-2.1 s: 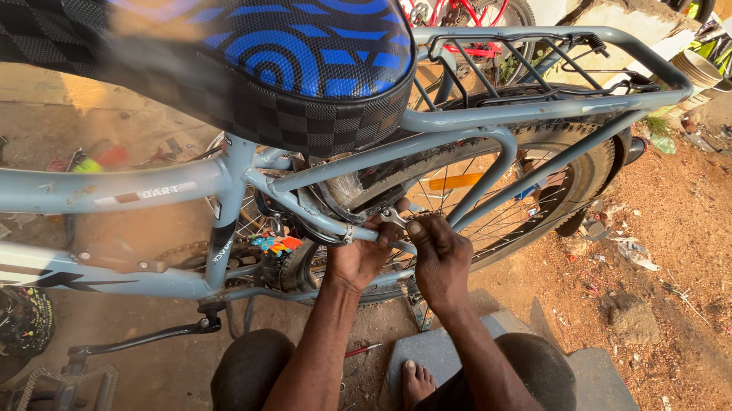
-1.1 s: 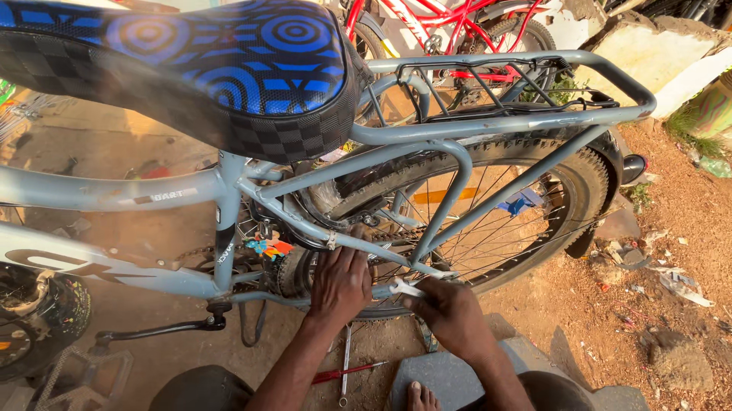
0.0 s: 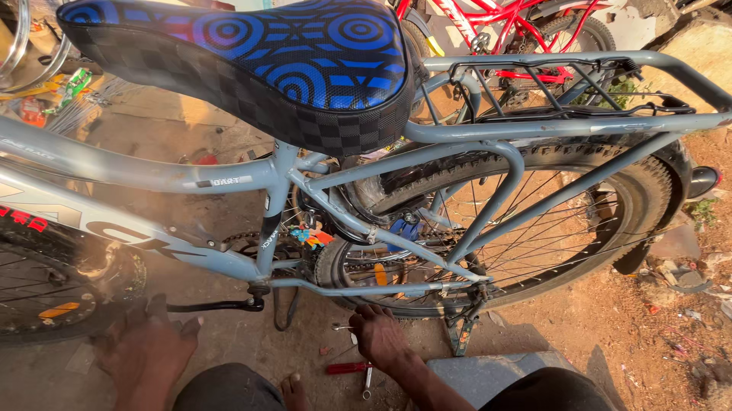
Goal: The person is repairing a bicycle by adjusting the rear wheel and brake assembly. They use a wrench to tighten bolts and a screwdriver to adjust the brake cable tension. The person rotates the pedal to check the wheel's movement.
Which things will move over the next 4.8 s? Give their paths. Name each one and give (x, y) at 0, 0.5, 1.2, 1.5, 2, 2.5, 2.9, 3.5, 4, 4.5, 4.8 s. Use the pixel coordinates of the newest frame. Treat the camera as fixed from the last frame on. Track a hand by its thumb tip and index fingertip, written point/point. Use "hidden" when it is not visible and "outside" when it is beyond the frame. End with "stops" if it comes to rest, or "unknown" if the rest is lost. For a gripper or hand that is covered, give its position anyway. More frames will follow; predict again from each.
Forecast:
small silver open-end wrench: (344, 328) (332, 327) (348, 314) (391, 293) (424, 233) (420, 246) (420, 244) (424, 245) (415, 245) (427, 212) (431, 214)
black pedal and crank arm: (149, 337) (167, 341) (231, 312) (235, 323) (243, 341) stops
left hand: (198, 325)/(165, 301) (178, 342)/(158, 325) (271, 300)/(261, 283) (350, 272)/(340, 242) (377, 287)/(374, 280) (389, 267)/(393, 242) (389, 272)/(378, 248) (386, 292)/(373, 278) (388, 298)/(373, 286) stops
right hand: (355, 328)/(354, 326) (342, 322)/(342, 317) (358, 318)/(348, 304) (396, 290)/(382, 277) (423, 238)/(421, 220) (421, 248)/(417, 227) (417, 242)/(414, 229) (418, 241)/(415, 232) (414, 245)/(410, 232) (415, 220)/(404, 217) (415, 222)/(405, 220)

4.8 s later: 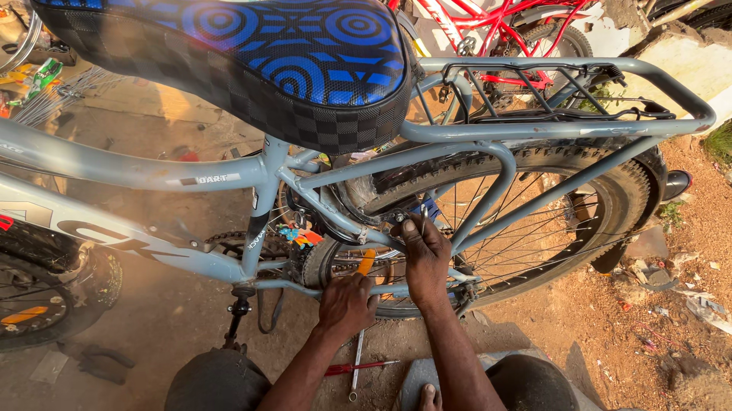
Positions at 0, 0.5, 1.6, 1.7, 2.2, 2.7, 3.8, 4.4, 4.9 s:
small silver open-end wrench: (423, 215) (426, 215) (447, 230) (443, 228) (424, 221) (440, 220) (435, 222) stops
left hand: (376, 296)/(367, 287) (373, 296)/(367, 287) (377, 323)/(374, 315) (392, 335)/(391, 318) (379, 275)/(376, 250) (378, 276)/(373, 261) (374, 301)/(363, 280) stops
right hand: (407, 222)/(397, 220) (408, 222)/(400, 233) (428, 233)/(420, 221) (429, 235)/(420, 223) (412, 227)/(401, 219) (421, 222)/(408, 217) (417, 226)/(409, 218) stops

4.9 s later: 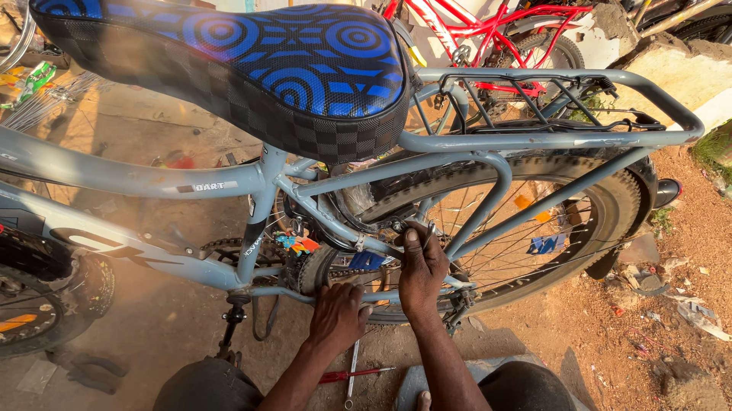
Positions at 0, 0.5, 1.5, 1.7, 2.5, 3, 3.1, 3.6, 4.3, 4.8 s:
small silver open-end wrench: (431, 229) (432, 229) (430, 231) (431, 231) (429, 248) (398, 270) (364, 299) hidden hidden hidden
long silver ring wrench: (352, 372) (352, 372) (352, 372) (352, 372) (352, 372) (352, 372) (352, 372) (352, 372) (352, 372) (392, 363)
bicycle rear wheel: (471, 237) (472, 238) (474, 231) (475, 230) (458, 222) stops
left hand: (369, 310)/(358, 286) (375, 304)/(367, 281) (365, 303)/(359, 281) (372, 293)/(368, 270) (381, 306)/(375, 277) (321, 290)/(321, 277) (322, 296)/(321, 285) (373, 368)/(369, 351) (360, 360)/(356, 344) (357, 354)/(350, 346)
right hand: (412, 234)/(406, 226) (412, 235)/(405, 225) (411, 236)/(406, 224) (411, 234)/(407, 224) (407, 245)/(403, 231) (385, 281)/(379, 279) (370, 312)/(364, 309) (345, 362)/(343, 355) (340, 387)/(335, 373) (335, 367)/(337, 357)

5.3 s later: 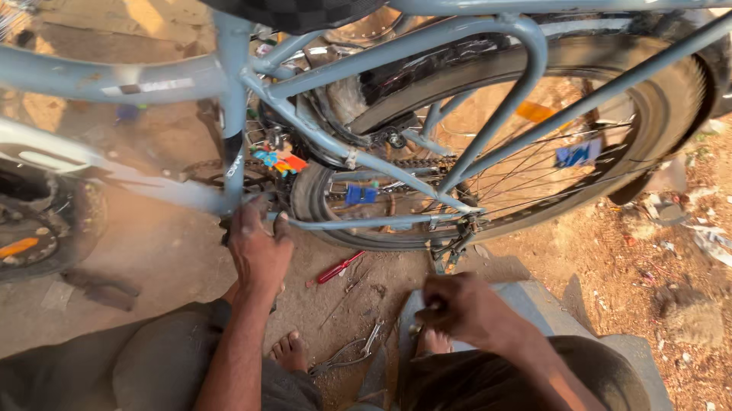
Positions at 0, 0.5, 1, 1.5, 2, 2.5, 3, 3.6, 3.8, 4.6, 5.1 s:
long silver ring wrench: (436, 299) (463, 239) (544, 208) (528, 213) (511, 202) (486, 207) (487, 197) (504, 185) (523, 183) (410, 234) (416, 242)
bicycle rear wheel: (492, 143) (492, 143) (490, 145) (484, 142) (488, 136) (475, 141) (474, 141) (491, 138) (494, 145) (469, 141) (487, 143)
left hand: (285, 215)/(265, 197) (320, 213)/(264, 180) (325, 203)/(266, 180) (325, 206)/(260, 180) (324, 203)/(267, 172) (286, 200)/(270, 175) (324, 204)/(266, 176) (328, 203)/(266, 179) (328, 202)/(267, 179) (327, 207)/(262, 182) (327, 206)/(262, 181)
right hand: (420, 315)/(432, 308) (480, 243)/(497, 242) (557, 207)/(573, 223) (556, 201)/(570, 216) (510, 208)/(540, 213) (497, 207)/(525, 208) (493, 192)/(507, 192) (511, 187)/(518, 171) (544, 170)/(488, 204) (415, 250)/(410, 235) (410, 247)/(404, 239)

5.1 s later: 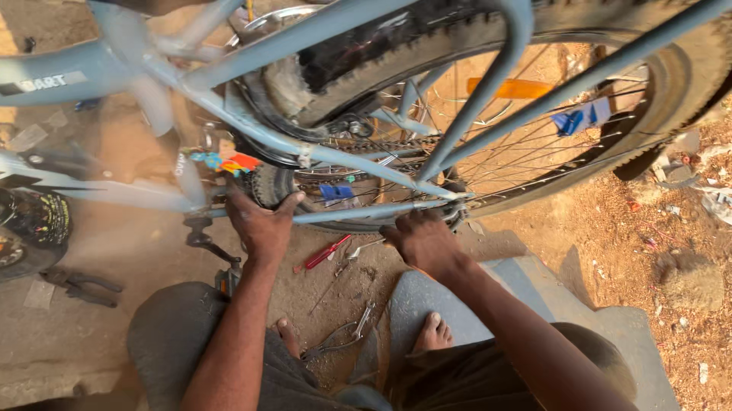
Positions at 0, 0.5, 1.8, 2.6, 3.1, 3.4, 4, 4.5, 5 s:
long silver ring wrench: (391, 237) (505, 209) (402, 233) (389, 223) (393, 226) (398, 224) stops
bicycle rear wheel: (469, 120) (480, 126) (488, 110) (460, 121) stops
left hand: (301, 195)/(225, 173) (302, 195)/(229, 174) (303, 193)/(227, 174) (250, 212)/(227, 195) (264, 229)/(267, 217) (254, 221)/(260, 215) (218, 205)/(239, 205) (225, 196)/(242, 188) (235, 201)/(240, 207)
right hand: (393, 235)/(386, 227) (568, 170)/(538, 167) (345, 262)/(337, 250) (328, 235)/(338, 227) (349, 236)/(348, 222) (367, 229)/(364, 215) stops

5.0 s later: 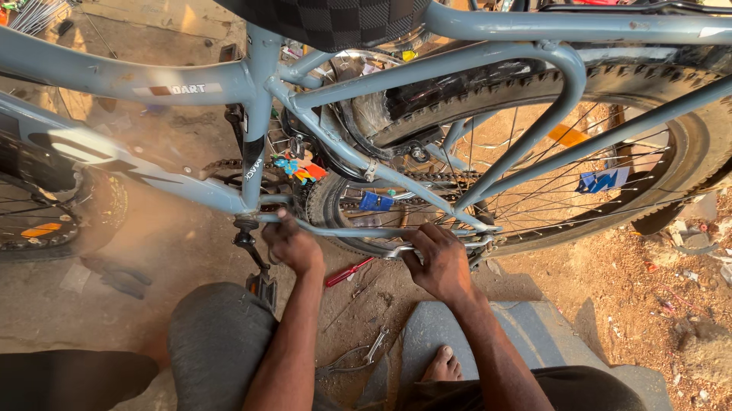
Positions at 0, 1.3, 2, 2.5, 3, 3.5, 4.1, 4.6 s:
long silver ring wrench: (435, 247) (466, 294) (490, 322) (574, 291) (504, 278) (526, 277) (539, 239) (551, 228)
bicycle rear wheel: (508, 160) (517, 158) (518, 164) (522, 168) (522, 168) (520, 159) (513, 155) (514, 162)
left hand: (280, 210)/(280, 216) (343, 200)/(287, 176) (345, 205)/(291, 181) (342, 213)/(286, 188) (348, 210)/(292, 185) (343, 206)/(286, 182) (345, 204)/(302, 180) (345, 210)/(296, 184)
right hand: (404, 251)/(405, 235) (472, 270)/(464, 256) (505, 293)/(490, 287) (563, 291)/(552, 276) (502, 283)/(504, 270) (525, 275)/(519, 266) (538, 236)/(525, 228) (547, 219)/(535, 222)

